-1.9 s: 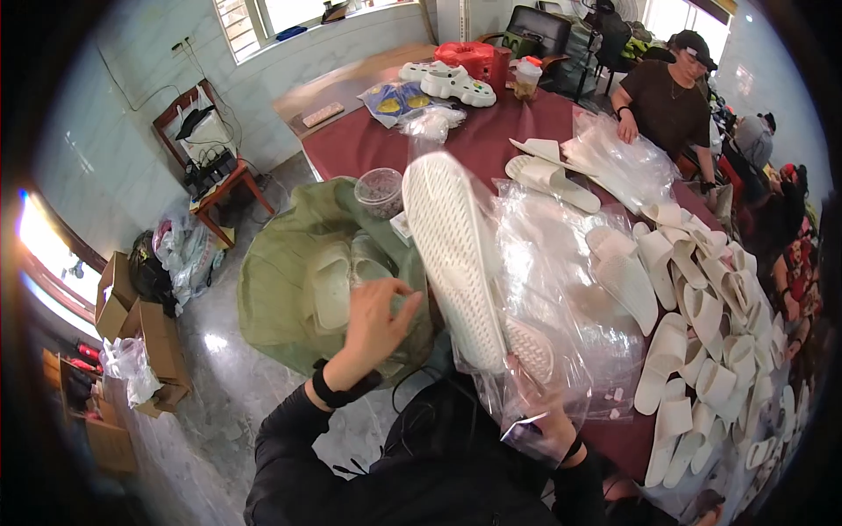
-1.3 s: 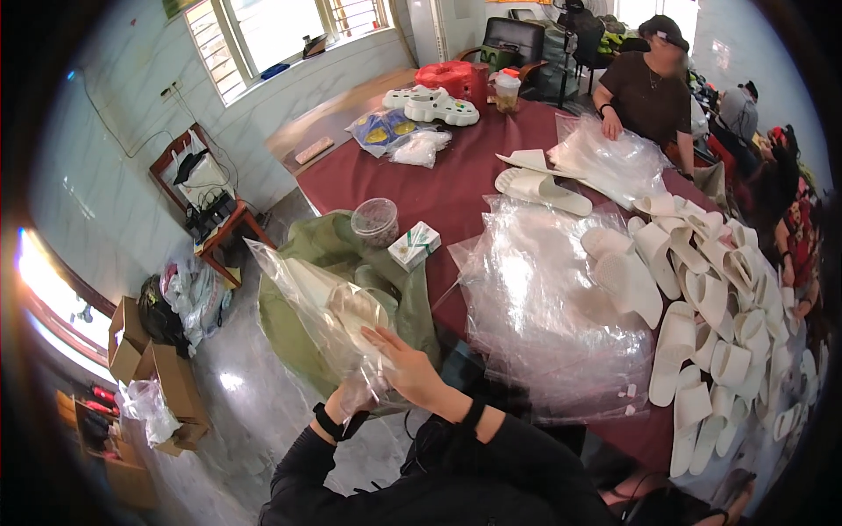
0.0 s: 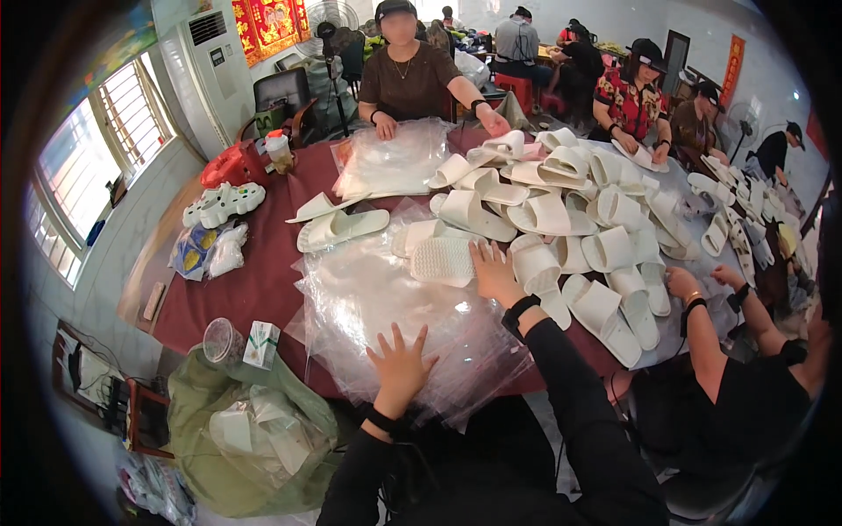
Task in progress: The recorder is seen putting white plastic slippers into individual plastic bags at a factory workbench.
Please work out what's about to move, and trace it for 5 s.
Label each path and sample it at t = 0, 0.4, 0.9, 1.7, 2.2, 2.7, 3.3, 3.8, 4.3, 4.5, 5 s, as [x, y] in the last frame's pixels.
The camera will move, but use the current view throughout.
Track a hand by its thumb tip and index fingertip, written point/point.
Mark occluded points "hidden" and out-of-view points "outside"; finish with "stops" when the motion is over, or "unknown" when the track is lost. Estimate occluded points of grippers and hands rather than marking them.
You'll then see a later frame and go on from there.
white slipper: [455, 260] [450, 270] [467, 237] [475, 303] [475, 309] [481, 347] [487, 349] [466, 283] [475, 334] [474, 335] [476, 323]
white slipper: [426, 235] [426, 235] [426, 235] [426, 235] [426, 235] [426, 235] [426, 235] [426, 235] [426, 235] [464, 279] [488, 265]
left hand: [436, 359]/[425, 328] [438, 367]/[424, 335] [431, 372]/[421, 336] [427, 378]/[422, 341] [427, 378]/[422, 340] [428, 378]/[422, 340] [428, 377]/[426, 335] [421, 384]/[427, 347] stops
right hand: [482, 278]/[474, 241] [469, 269]/[463, 258] [491, 232]/[490, 230] [489, 282]/[474, 275] [493, 297]/[486, 284] [502, 360]/[488, 331] [498, 349]/[487, 320] [488, 304]/[479, 275] [483, 319]/[484, 298] [458, 298]/[467, 287] [511, 282]/[481, 278]

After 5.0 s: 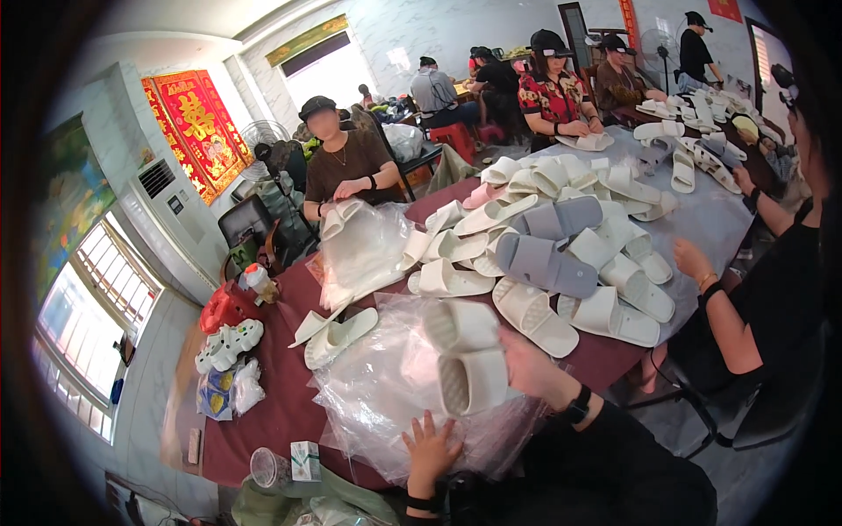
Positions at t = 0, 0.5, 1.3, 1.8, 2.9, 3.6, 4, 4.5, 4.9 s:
white slipper: [479, 381] [544, 435] [530, 466] [535, 475] [535, 419] [496, 434] [504, 420] [482, 410] [461, 416]
white slipper: [464, 327] [513, 394] [501, 432] [500, 436] [521, 374] [523, 381] [531, 371] [524, 368] [512, 386]
clear plastic bag: hidden hidden [426, 384] [436, 377] [428, 394] [443, 387] [459, 382] [471, 371] [469, 379]
left hand: [462, 444]/[451, 417] [465, 428]/[447, 402] [456, 439]/[454, 421] [444, 423]/[441, 421] [475, 423]/[476, 421] [478, 416]/[481, 416] [504, 436]/[501, 423] [475, 424]/[434, 402] [447, 425]/[443, 413]
right hand: [495, 332]/[468, 339] [547, 391]/[528, 391] [517, 434]/[502, 439] [523, 439]/[510, 442] [512, 392]/[512, 402] [530, 390]/[486, 402] [554, 389]/[504, 386] [522, 388]/[495, 373] [472, 417]/[471, 390]

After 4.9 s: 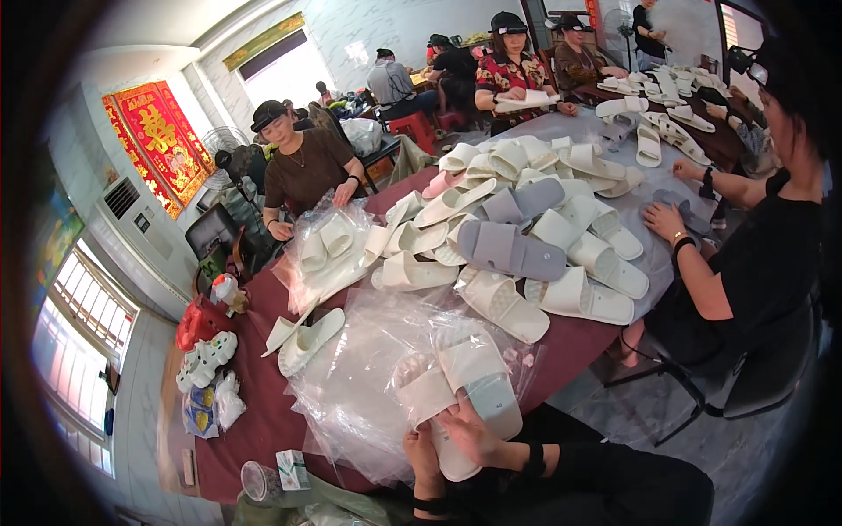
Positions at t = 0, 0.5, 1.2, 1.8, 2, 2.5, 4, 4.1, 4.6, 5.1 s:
white slipper: [435, 412] [419, 404] [403, 411] [410, 405] [407, 401] [405, 381] [424, 394] [423, 394] [435, 410] [450, 403]
white slipper: [480, 379] [462, 375] [451, 381] [454, 379] [457, 381] [458, 374] [469, 376] [468, 376] [469, 388] [483, 383]
left hand: [424, 421]/[420, 408] [411, 416]/[417, 406] [400, 429]/[407, 410] [414, 421]/[410, 408] [414, 422]/[411, 408] [418, 426]/[415, 423] [416, 419]/[411, 406] [414, 419]/[411, 405] [410, 425]/[414, 414] [408, 418]/[425, 429]
right hand: [446, 411]/[442, 384] [439, 400]/[433, 384] [429, 441]/[410, 423] [439, 426]/[424, 412] [432, 438]/[421, 422] [428, 419]/[422, 403] [448, 426]/[429, 410] [449, 424]/[430, 410] [471, 423]/[450, 420] [487, 419]/[467, 414]

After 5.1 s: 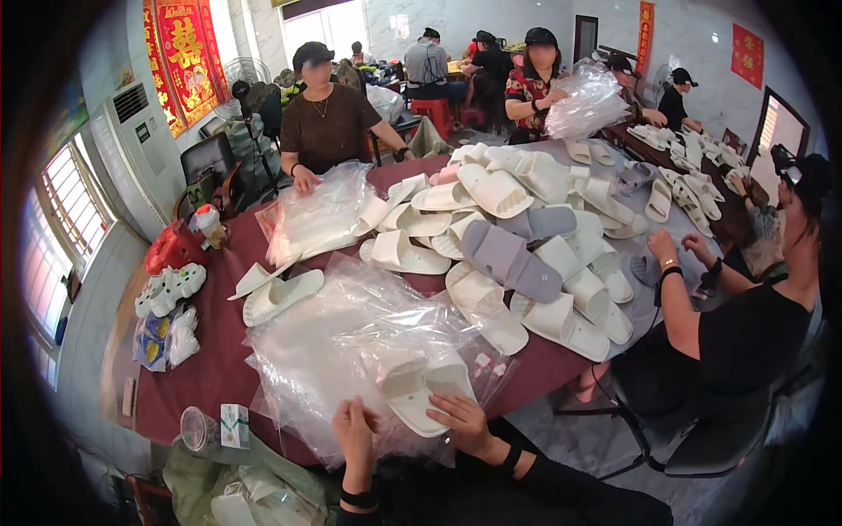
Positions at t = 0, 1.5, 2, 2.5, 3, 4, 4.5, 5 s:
white slipper: [410, 393] [400, 389] [406, 393] [412, 383] [412, 374] [335, 306] [342, 316] [351, 353]
white slipper: [451, 381] [447, 383] [447, 368] [449, 357] [459, 367] [412, 287] [414, 285] [409, 338]
clear plastic bag: [418, 366] [415, 373] [420, 365] [428, 358] [429, 361] [374, 302] [376, 313] [382, 325]
left hand: [367, 400]/[381, 415] [369, 383]/[375, 378] [372, 381]/[378, 381] [381, 383]/[374, 371] [386, 382]/[362, 361] [298, 326]/[310, 328] [285, 310]/[308, 330] [259, 295]/[288, 295]
right hand: [446, 419]/[430, 409] [435, 423]/[414, 406] [432, 411]/[431, 397] [452, 380]/[448, 363] [483, 341]/[483, 332] [461, 248]/[477, 274] [474, 229]/[498, 266] [479, 215]/[493, 244]

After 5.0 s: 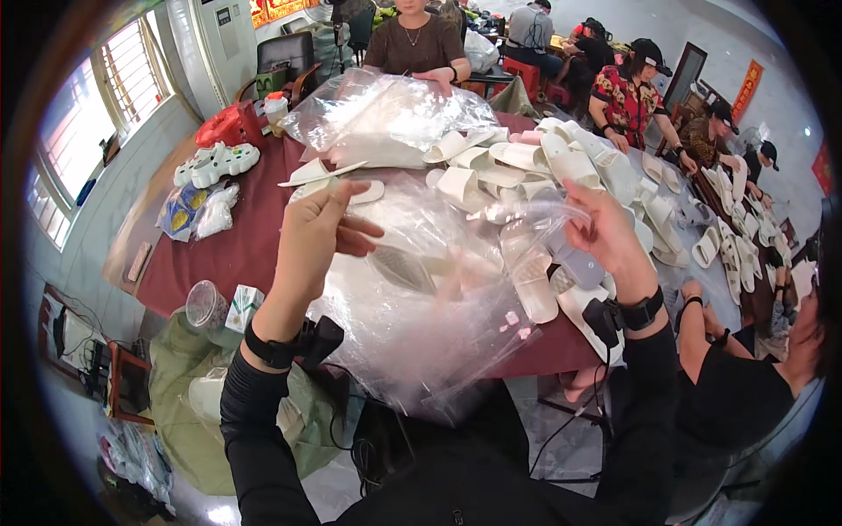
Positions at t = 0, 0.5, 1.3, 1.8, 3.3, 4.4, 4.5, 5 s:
white slipper: [401, 267] [346, 265] [251, 428] [235, 446] [275, 430] stops
white slipper: [467, 270] [324, 208] [207, 378] [197, 406] [239, 397] stops
clear plastic bag: [441, 250] [327, 237] [215, 406] [215, 426] [247, 407] stops
clear plastic bag: hidden [232, 146] [198, 506] outside stops
small white and green box: [243, 308] [243, 308] [243, 308] [243, 308] [250, 284] [359, 282] stops
wooden stool: hidden hidden hidden [400, 456] [400, 456] [400, 456] [430, 473] [471, 470]
left hand: [344, 178]/[368, 189] [291, 161]/[318, 163] [136, 353]/[145, 353] [181, 413]/[187, 416] [259, 293]/[241, 273] [393, 454]/[399, 461] [394, 482]/[392, 485] [424, 482]/[420, 491]
right hand: [571, 182]/[573, 213] [402, 352]/[387, 330] [417, 328]/[420, 291] [425, 316]/[422, 280] unknown

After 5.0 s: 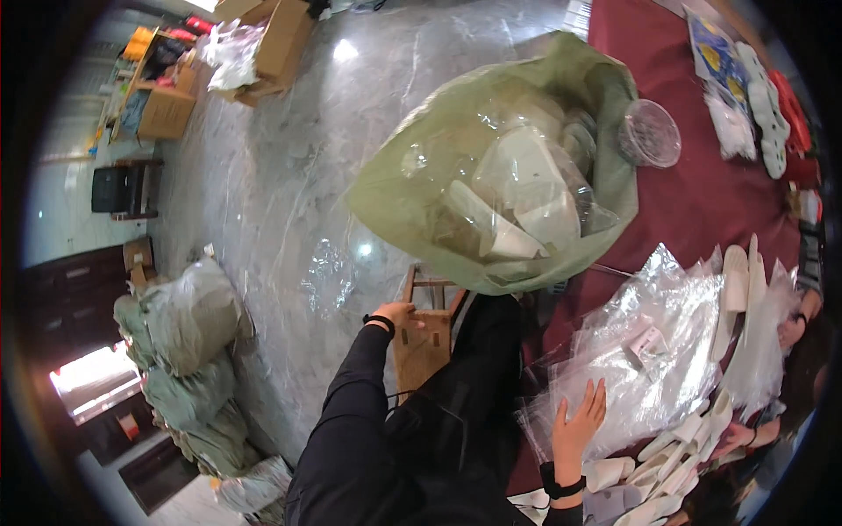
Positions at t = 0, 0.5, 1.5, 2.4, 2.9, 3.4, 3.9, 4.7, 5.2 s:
clear plastic bag: [329, 274] [329, 274] [329, 274] [383, 252] [370, 329] [413, 374] hidden hidden [456, 300]
wooden stool: [424, 339] [381, 374] [365, 368] [365, 368] hidden hidden hidden hidden hidden
left hand: [422, 325]/[410, 313] [361, 377]/[346, 369] [364, 281]/[359, 275] [384, 275]/[383, 275] [361, 316]/[371, 314] [454, 367]/[462, 364] [524, 347]/[533, 344] [616, 291]/[620, 292] [538, 296]/[545, 298]
right hand: [567, 403]/[594, 381] [556, 394]/[564, 378] [449, 333]/[445, 317] [390, 347]/[385, 307] [387, 375]/[389, 359] [426, 432]/[432, 421] [454, 449]/[462, 444] [448, 403]/[463, 394] [442, 389]/[459, 379]

